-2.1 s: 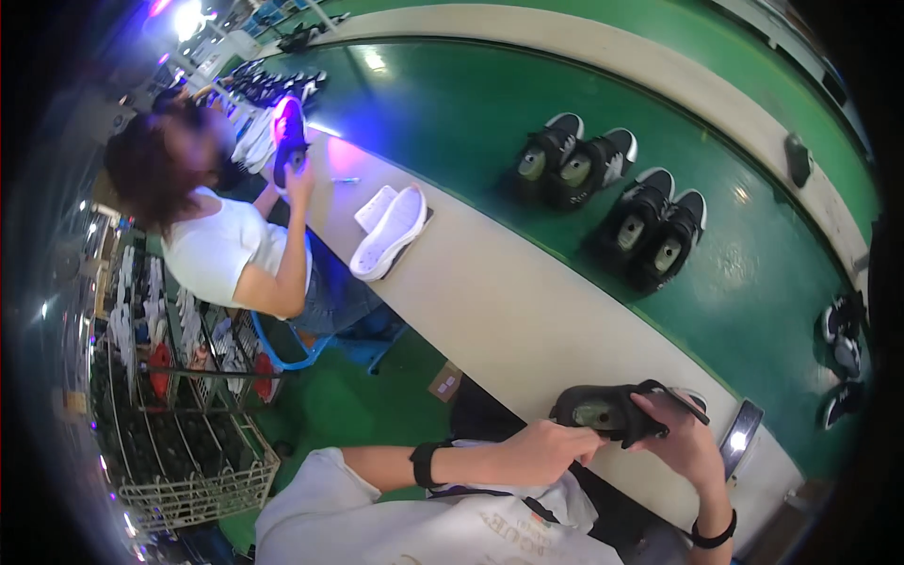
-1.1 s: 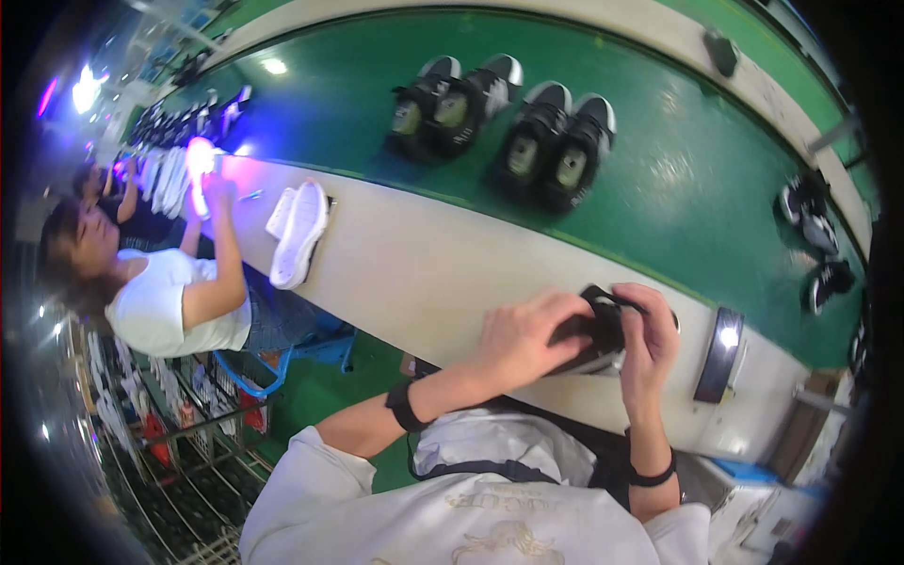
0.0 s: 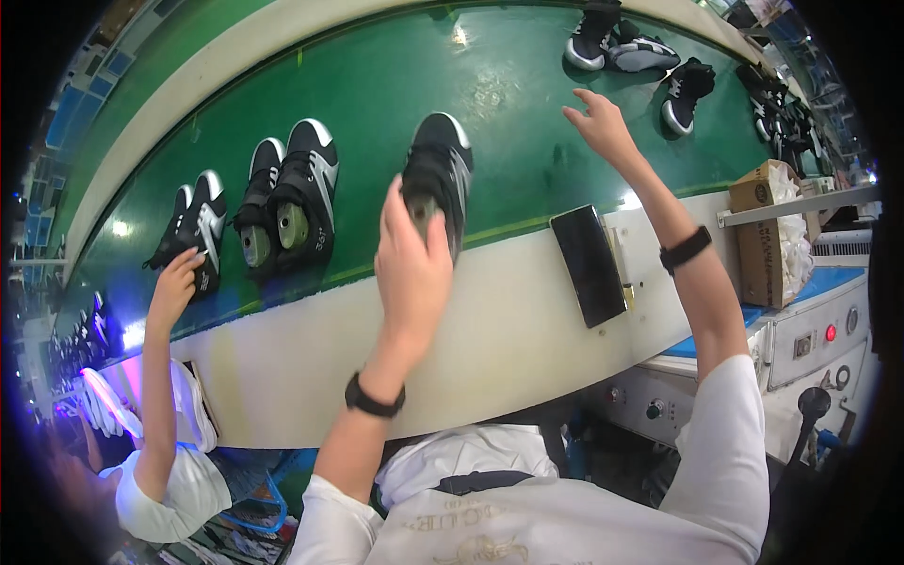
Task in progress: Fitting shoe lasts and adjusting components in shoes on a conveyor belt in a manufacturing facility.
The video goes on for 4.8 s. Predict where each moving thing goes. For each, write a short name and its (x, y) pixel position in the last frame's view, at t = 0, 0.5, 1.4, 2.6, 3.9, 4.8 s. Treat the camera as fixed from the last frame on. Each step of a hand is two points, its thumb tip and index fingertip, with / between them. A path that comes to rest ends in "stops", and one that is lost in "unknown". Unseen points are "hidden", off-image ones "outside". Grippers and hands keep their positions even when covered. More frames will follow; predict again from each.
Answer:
black and silver sneaker: (436, 184) (361, 180) stops
black and silver sneaker: (592, 37) (596, 31) (523, 122) (440, 392) (459, 366) (295, 291)
left hand: (433, 220)/(397, 185) (405, 374)/(395, 339) (408, 371)/(396, 335) (425, 463)/(432, 450) (435, 401)/(421, 388) (289, 322)/(266, 318)
right hand: (564, 108)/(573, 87) (581, 73)/(575, 53) (556, 167)/(556, 141) (472, 396)/(430, 381) (439, 387)/(445, 368) (575, 144)/(581, 140)

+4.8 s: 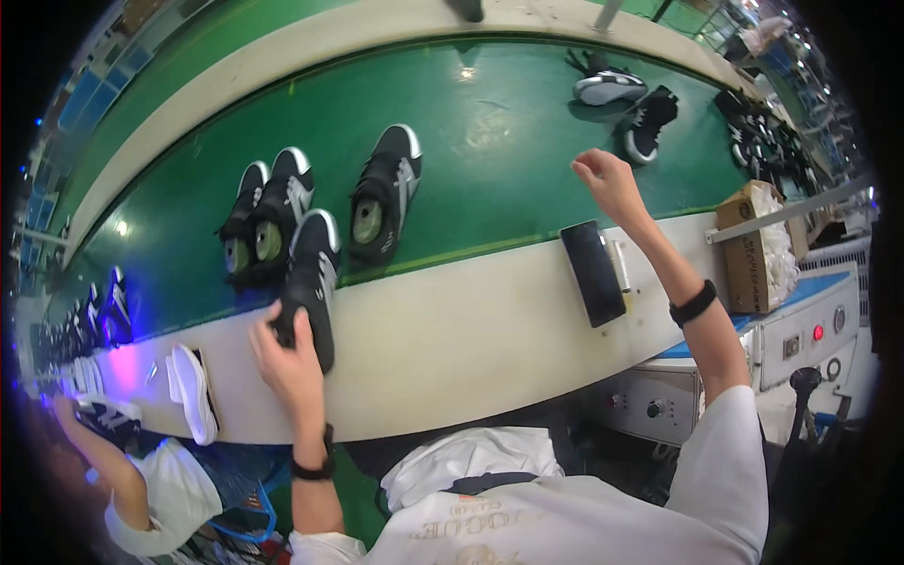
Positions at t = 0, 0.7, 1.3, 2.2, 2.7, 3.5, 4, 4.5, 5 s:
black and silver sneaker: (309, 287) (254, 224) stops
black and silver sneaker: (650, 124) (655, 127) (619, 143) (455, 383) (436, 394) (456, 376) (427, 376) (406, 323) (368, 185)
left hand: (303, 311)/(280, 306) (372, 377)/(356, 343) (390, 366)/(375, 335) (454, 356)/(458, 334) (476, 410)/(475, 407) (484, 365)/(466, 353) (462, 396)/(448, 385) (417, 365)/(400, 350) (374, 246)/(353, 209)
right hand: (573, 166)/(579, 164) (621, 128)/(661, 136) (598, 140)/(603, 140) (521, 343)/(479, 324) (516, 350)/(464, 328) (515, 348)/(478, 336) (443, 339)/(459, 325) (454, 223)/(452, 205) (534, 99)/(520, 76)

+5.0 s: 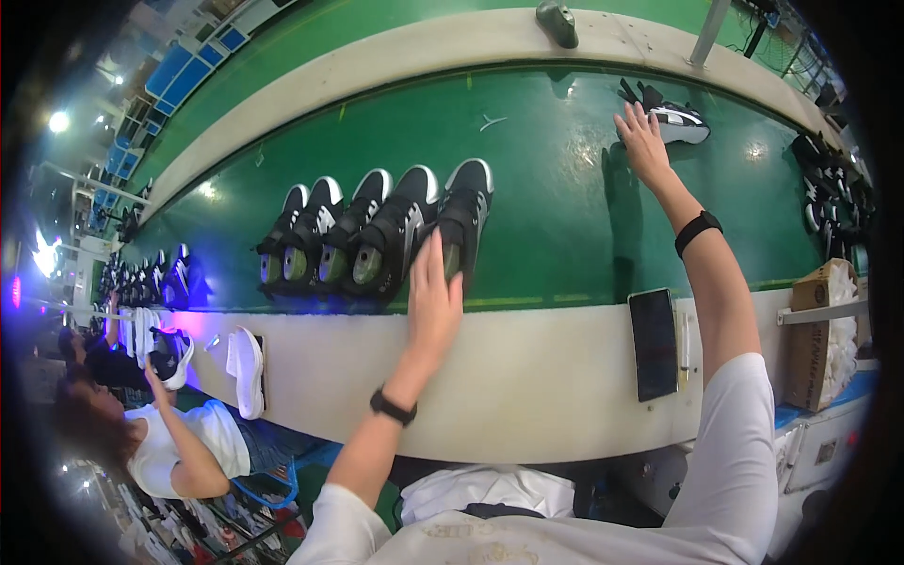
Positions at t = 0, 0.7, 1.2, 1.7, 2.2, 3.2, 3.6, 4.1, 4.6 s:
black and silver sneaker: (458, 226) (431, 249) stops
black and silver sneaker: (670, 123) (617, 246) (499, 404) (512, 410) (515, 404) (508, 406) (500, 399) (502, 406) (526, 403)
left hand: (457, 277)/(440, 238) (470, 363)/(489, 343) (479, 453)/(467, 412) (486, 400)/(495, 382) (480, 469)/(487, 460) (481, 444)/(492, 417) (503, 432)/(488, 408) (506, 428)/(495, 415) (497, 432)/(491, 417)
right hand: (632, 140)/(620, 114) (713, 187)/(693, 180) (553, 394)/(536, 369) (532, 429)/(515, 393) (538, 440)/(509, 395) (494, 402)/(487, 375) (480, 400)/(455, 376) (531, 407)/(535, 398) (479, 387)/(496, 378)

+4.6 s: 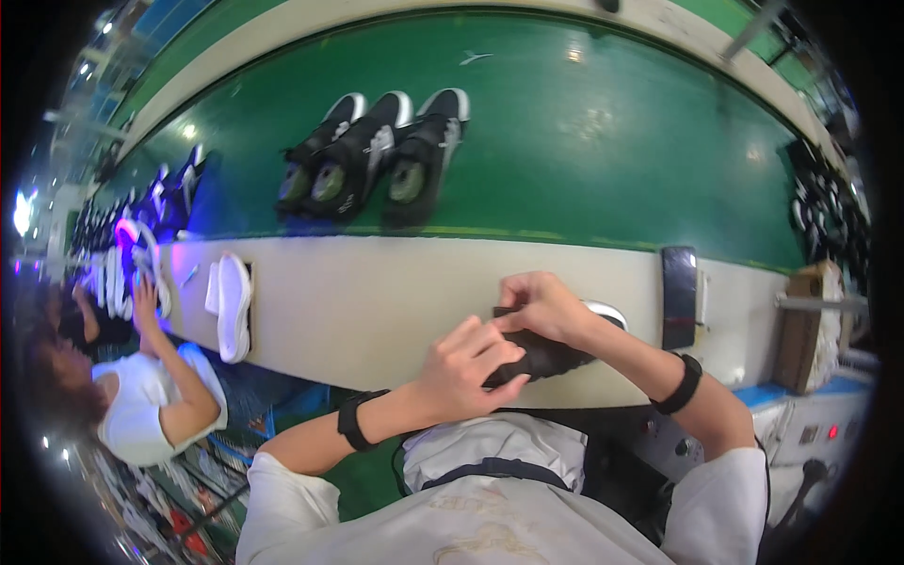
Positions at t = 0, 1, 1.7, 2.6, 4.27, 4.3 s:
black and silver sneaker: (425, 154) (425, 154) (393, 161) (353, 285) (365, 264) (363, 264)
black and silver sneaker: (551, 343) (584, 315) (592, 293) (457, 304) (375, 314) (374, 314)
left hand: (517, 374)/(515, 356) outside/(707, 540) (370, 177)/(364, 167) (338, 354)/(305, 321) (379, 367)/(317, 325) (378, 367)/(316, 327)
right hand: (495, 325)/(514, 316) (561, 375)/(594, 319) (545, 365)/(578, 312) (483, 345)/(489, 272) (799, 210)/(805, 232) (803, 216)/(809, 238)

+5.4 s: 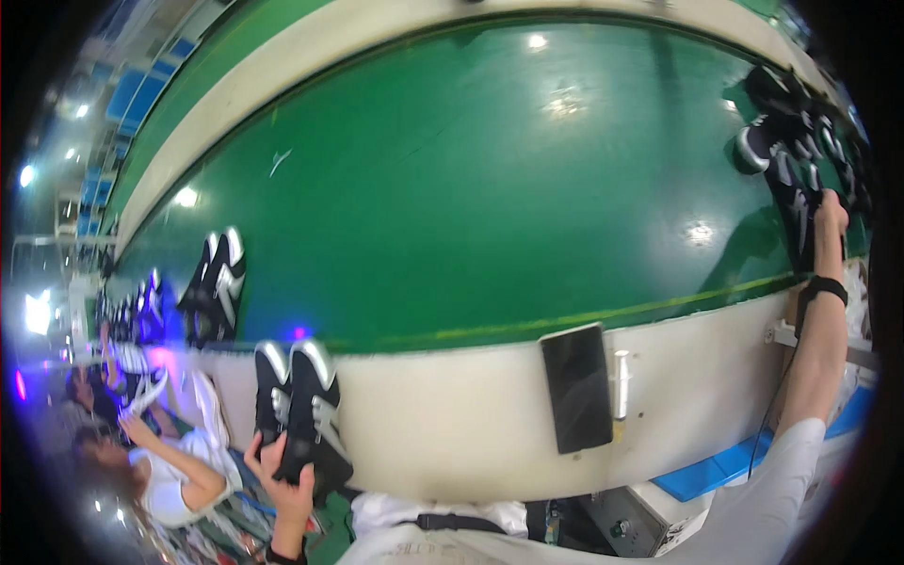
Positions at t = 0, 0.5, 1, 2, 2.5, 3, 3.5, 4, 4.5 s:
black and silver sneaker: (271, 400) (276, 378) (303, 333) (301, 279) (247, 299) stops
black and silver sneaker: (315, 417) (328, 392) (272, 416) stops
black and silver sneaker: (802, 219) (844, 214) (708, 257) (398, 448) (386, 438) (397, 445) (408, 443) (403, 434) (391, 442)
left hand: (310, 465)/(285, 436) (315, 457)/(282, 431) (312, 310)/(293, 301) (309, 270)/(294, 249) (319, 466)/(281, 427) (370, 439)/(377, 420) (410, 487)/(386, 429) (366, 436)/(374, 418) (368, 503)/(379, 501)
right hand: (822, 188)/(827, 213) (733, 166)/(731, 184) (841, 239)/(829, 192) (445, 471)/(443, 445) (420, 473)/(430, 440) (398, 479)/(376, 455) (380, 474)/(380, 464) (356, 482)/(364, 458) (394, 482)/(359, 446)

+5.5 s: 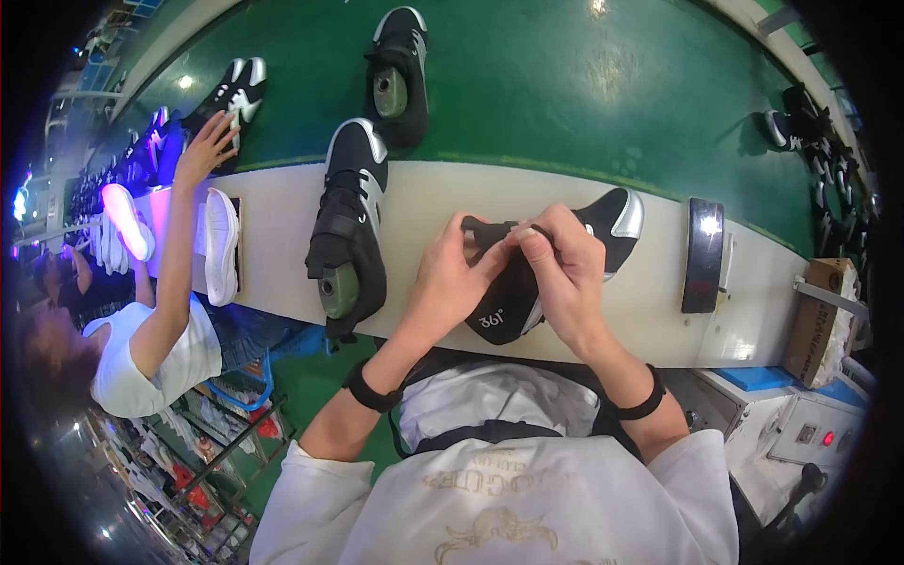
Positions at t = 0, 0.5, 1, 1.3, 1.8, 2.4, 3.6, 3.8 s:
black and silver sneaker: (349, 226) (349, 226) (357, 225) (333, 259) (332, 263) (434, 238) (443, 56) (443, 56)
black and silver sneaker: (551, 266) (559, 255) (463, 78) (389, 73) stops
black and silver sneaker: (859, 245) (859, 245) (859, 245) (859, 245) (823, 212) (816, 216) hidden hidden
left hand: (504, 241)/(486, 224) (516, 281)/(512, 254) (366, 294)/(333, 246) (330, 326)/(300, 287) (328, 321)/(286, 287) (398, 321)/(394, 281) (434, 244)/(429, 207) (436, 244)/(436, 206)
right hand: (515, 233)/(516, 233) (549, 347)/(577, 279) (435, 82)/(458, 48) (549, 62)/(572, 40) (821, 201)/(828, 220) (827, 217)/(826, 226) (780, 158)/(774, 144) (784, 142)/(773, 129)

